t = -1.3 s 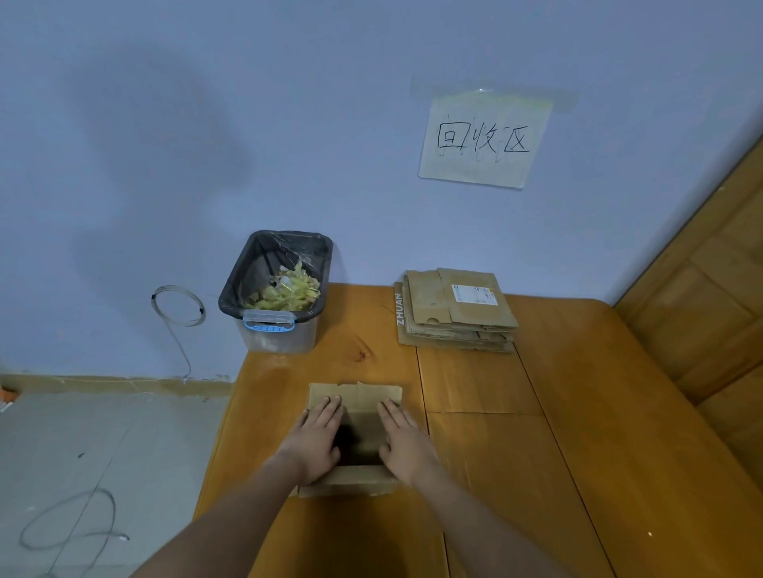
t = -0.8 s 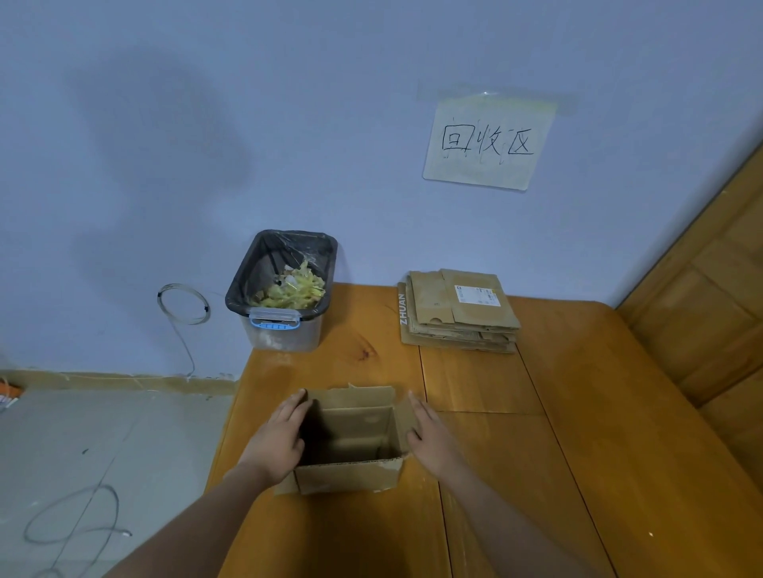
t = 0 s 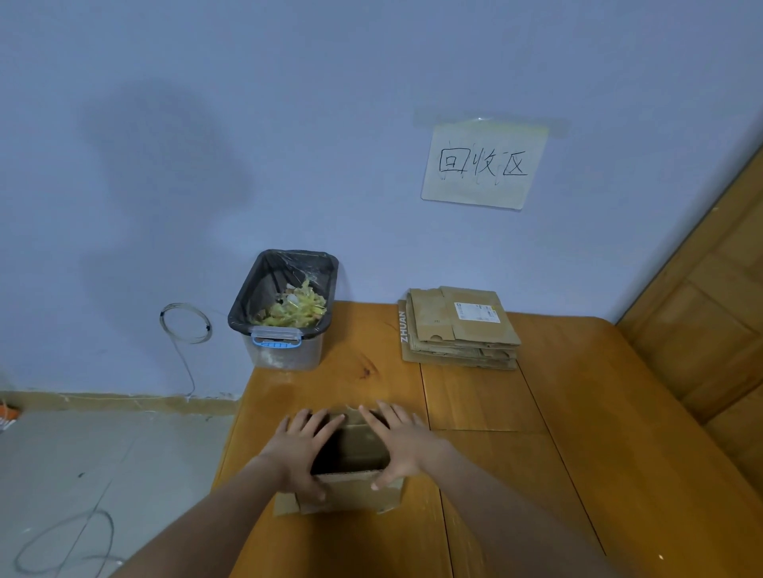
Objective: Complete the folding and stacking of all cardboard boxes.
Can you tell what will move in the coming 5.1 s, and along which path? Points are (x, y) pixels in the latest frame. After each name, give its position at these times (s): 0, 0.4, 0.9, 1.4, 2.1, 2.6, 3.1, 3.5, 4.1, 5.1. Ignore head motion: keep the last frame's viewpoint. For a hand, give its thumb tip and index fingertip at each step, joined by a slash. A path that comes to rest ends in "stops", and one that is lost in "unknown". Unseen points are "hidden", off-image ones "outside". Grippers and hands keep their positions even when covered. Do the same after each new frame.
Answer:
small brown cardboard box: (348, 465) (351, 458) (376, 484) (381, 460) (382, 465) (383, 466) (402, 473) (426, 431) (520, 339) (491, 314)
left hand: (327, 494)/(342, 413) (330, 468)/(346, 401) (356, 469)/(365, 408) (350, 472)/(352, 416) (385, 490)/(364, 445) (367, 482)/(346, 444) (371, 466)/(358, 440) (394, 414)/(380, 393) (498, 337)/(474, 306) (483, 318)/(462, 296)
right hand: (372, 488)/(361, 405) (376, 464)/(368, 394) (402, 456)/(397, 410) (408, 456)/(408, 411) (412, 466)/(423, 434) (408, 465)/(420, 436) (429, 470)/(445, 439) (452, 431)/(474, 408) (546, 333)/(567, 315) (515, 311)/(518, 300)

